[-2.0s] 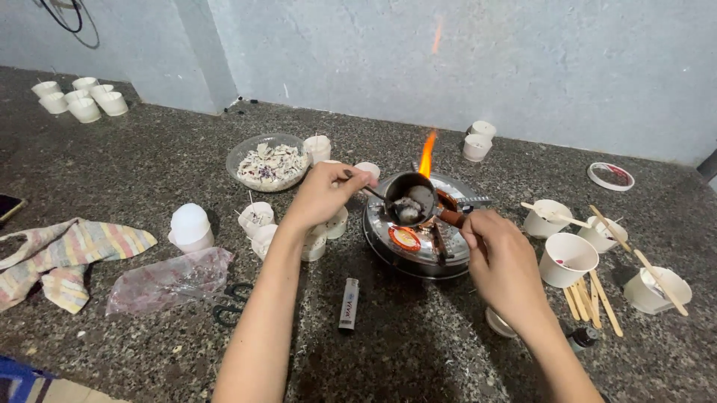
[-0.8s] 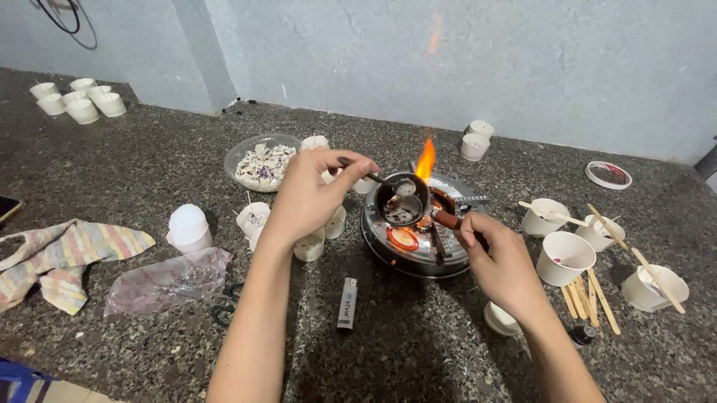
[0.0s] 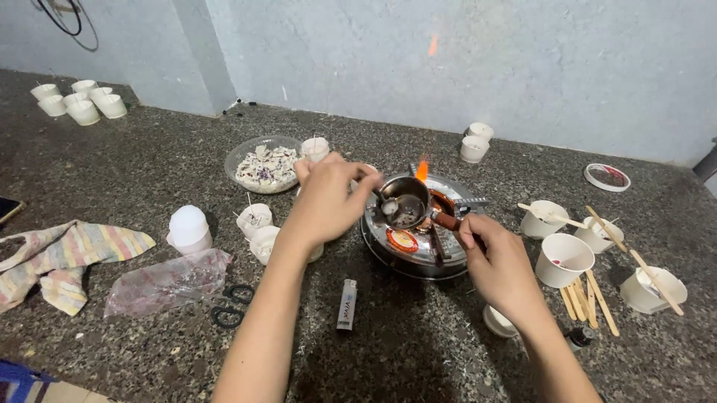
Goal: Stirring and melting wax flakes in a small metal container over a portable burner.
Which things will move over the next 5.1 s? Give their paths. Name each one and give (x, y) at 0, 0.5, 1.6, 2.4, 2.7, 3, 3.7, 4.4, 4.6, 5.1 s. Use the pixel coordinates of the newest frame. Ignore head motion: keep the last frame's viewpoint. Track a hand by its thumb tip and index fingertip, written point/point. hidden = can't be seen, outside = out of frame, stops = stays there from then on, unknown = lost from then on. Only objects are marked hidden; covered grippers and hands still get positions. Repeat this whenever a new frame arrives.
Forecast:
small metal pot with wooden handle: (403, 204) (402, 202) (408, 191) (410, 201) (408, 203) (407, 197) (407, 197) (413, 187) (410, 191) (383, 196)
metal spoon: (378, 194) (386, 193) (391, 194) (385, 200) (381, 186) (377, 177) (387, 199) (379, 198) (377, 197) (371, 196)
left hand: (377, 178)/(378, 187) (362, 173)/(371, 178) (380, 188)/(381, 189) (364, 179)/(375, 187) (358, 166)/(366, 181) (368, 159)/(374, 161) (374, 187)/(379, 189) (401, 199)/(401, 197) (399, 207)/(400, 208) (369, 175)/(373, 191)
right hand: (474, 242)/(472, 252) (469, 242)/(467, 254) (474, 233)/(472, 251) (473, 237)/(473, 249) (472, 239)/(472, 252) (476, 236)/(476, 252) (475, 235)/(478, 251) (469, 237)/(467, 252) (468, 237)/(471, 249) (434, 243)/(447, 254)

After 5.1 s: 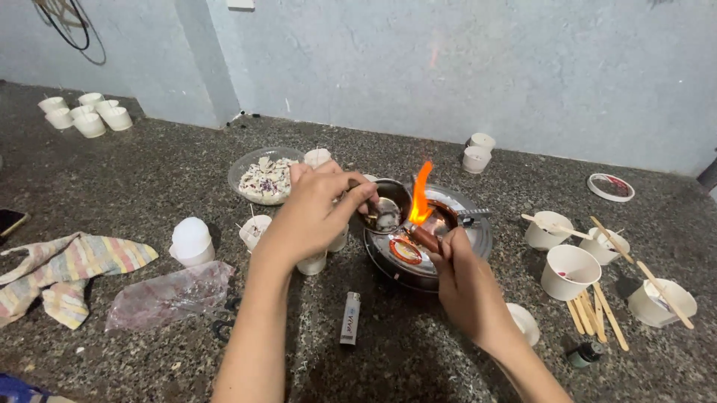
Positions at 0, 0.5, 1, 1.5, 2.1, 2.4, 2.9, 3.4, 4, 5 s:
small metal pot with wooden handle: (385, 206) (404, 203) (391, 209) (385, 216) (388, 214) (388, 214) (391, 215) (391, 215) (394, 216) (383, 215)
metal spoon: (373, 207) (394, 209) (381, 211) (368, 200) (376, 215) (379, 212) (380, 221) (377, 218) (367, 210) (372, 214)
left hand: (371, 186)/(375, 202) (392, 202)/(400, 206) (373, 200)/(377, 216) (365, 170)/(374, 196) (376, 199)/(381, 214) (375, 201)/(383, 205) (377, 219)/(385, 224) (365, 208)/(373, 215) (355, 190)/(358, 208) (368, 180)/(359, 227)
right hand: (437, 254)/(450, 264) (443, 244)/(447, 230) (438, 250)/(434, 235) (430, 253)/(425, 241) (441, 252)/(436, 229) (439, 250)/(435, 229) (445, 249)/(440, 229) (444, 247)/(439, 229) (449, 241)/(447, 224) (416, 261)/(414, 240)

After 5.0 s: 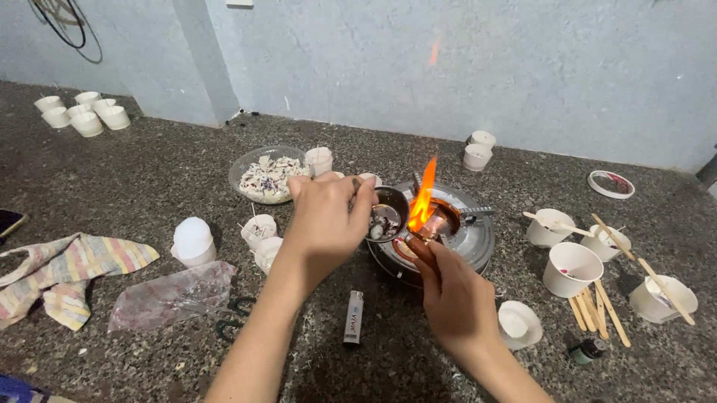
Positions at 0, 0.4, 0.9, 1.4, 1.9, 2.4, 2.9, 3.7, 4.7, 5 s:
small metal pot with wooden handle: (385, 215) (393, 221) (390, 212) (395, 208) (395, 205) (398, 200) (403, 200) (396, 218) (386, 217) (388, 217)
metal spoon: (375, 214) (377, 207) (378, 199) (381, 213) (383, 209) (379, 208) (373, 203) (382, 197) (377, 205) (365, 208)
left hand: (372, 180)/(362, 227) (393, 192)/(378, 231) (377, 184)/(383, 200) (376, 197)/(387, 204) (373, 207)/(381, 209) (363, 200)/(374, 203) (351, 188)/(364, 196) (378, 176)/(386, 193) (376, 189)/(385, 192) (367, 178)/(366, 209)
right hand: (420, 260)/(417, 239) (416, 264)/(410, 245) (429, 255)/(422, 237) (433, 249)/(429, 232) (442, 249)/(436, 228) (441, 246)/(438, 233) (451, 243)/(454, 223) (435, 252)/(433, 242) stops

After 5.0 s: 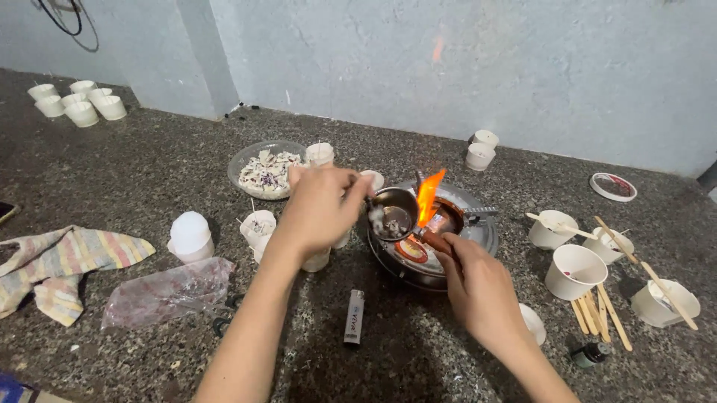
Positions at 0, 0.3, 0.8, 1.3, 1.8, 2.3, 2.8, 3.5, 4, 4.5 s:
small metal pot with wooden handle: (393, 214) (403, 209) (410, 203) (415, 197) (420, 194) (419, 205) (408, 212) (409, 205) (408, 208) (416, 209)
metal spoon: (371, 205) (374, 205) (385, 184) (385, 199) (387, 191) (388, 207) (386, 190) (378, 165) (378, 199) (394, 206)
left hand: (374, 174)/(371, 205) (356, 174)/(368, 194) (373, 161)/(386, 175) (379, 182)/(386, 190) (373, 174)/(383, 187) (370, 188)/(380, 198) (359, 171)/(369, 180) (355, 148)/(371, 155) (373, 176)/(381, 190) (372, 188)/(384, 195)
right hand: (439, 255)/(438, 235) (444, 251)/(437, 238) (453, 248)/(448, 243) (463, 238)/(468, 221) (467, 236)/(471, 216) (461, 242)/(467, 230) (456, 247)/(447, 243) (459, 244)/(458, 226) (463, 251)/(461, 226) (457, 249)/(455, 250)

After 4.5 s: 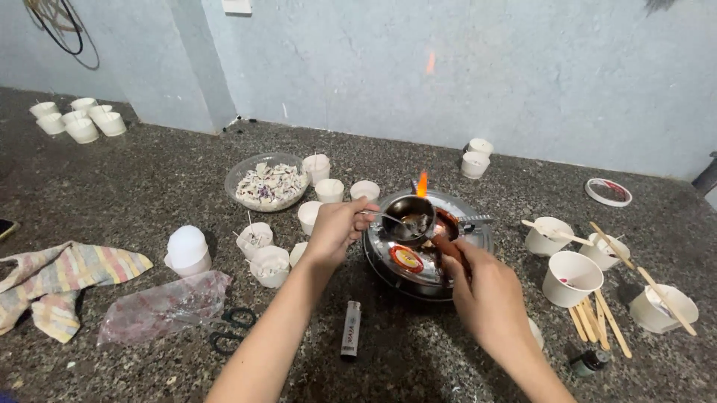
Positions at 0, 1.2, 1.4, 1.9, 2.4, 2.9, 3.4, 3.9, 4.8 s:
metal spoon: (388, 217) (370, 214) (383, 218) (375, 199) (380, 198) (411, 232) (394, 221) (396, 216) (403, 212)
left hand: (366, 200)/(377, 207) (359, 192)/(366, 205) (370, 202)/(379, 210) (353, 180)/(364, 189) (369, 183)/(381, 190) (412, 249)/(409, 252) (383, 218)/(390, 219) (385, 208)/(392, 212) (392, 213)/(396, 211)
right hand: (449, 259)/(448, 260) (460, 262)/(453, 239) (458, 259)/(459, 238) (459, 253)/(460, 235) (459, 255)/(457, 234) (457, 255)/(455, 236) (458, 254)/(456, 234) (454, 255)/(449, 235) (442, 260)/(444, 246)

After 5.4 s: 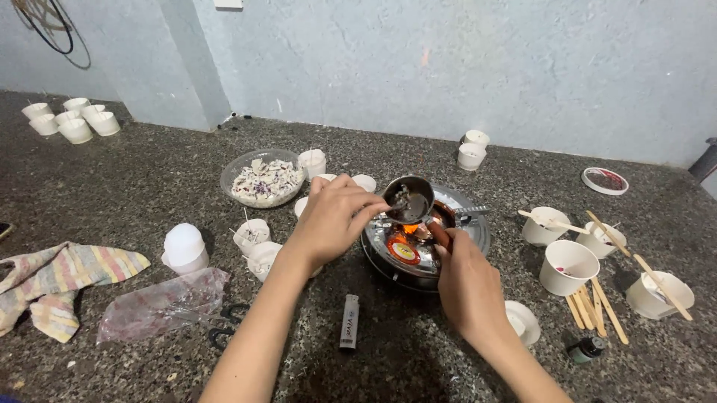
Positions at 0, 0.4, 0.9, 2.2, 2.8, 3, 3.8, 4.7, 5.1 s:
small metal pot with wooden handle: (409, 200) (403, 203) (379, 219) (374, 222) (378, 217) (379, 216) (415, 200) (400, 211) (404, 213)
metal spoon: (395, 206) (395, 206) (371, 208) (364, 212) (372, 215) (372, 215) (398, 211) (369, 209) (368, 208)
left hand: (384, 208)/(390, 207) (382, 203)/(390, 203) (368, 203)/(366, 207) (363, 210)/(358, 209) (367, 211)/(369, 207) (367, 207)/(371, 209) (390, 210)/(385, 212) (350, 191)/(350, 212) (354, 186)/(356, 205)
right hand: (443, 248)/(446, 238) (440, 249)/(441, 236) (418, 261)/(412, 255) (416, 265)/(412, 261) (420, 264)/(416, 256) (424, 260)/(419, 254) (459, 238)/(456, 232) (444, 247)/(445, 229) (449, 248)/(443, 231)

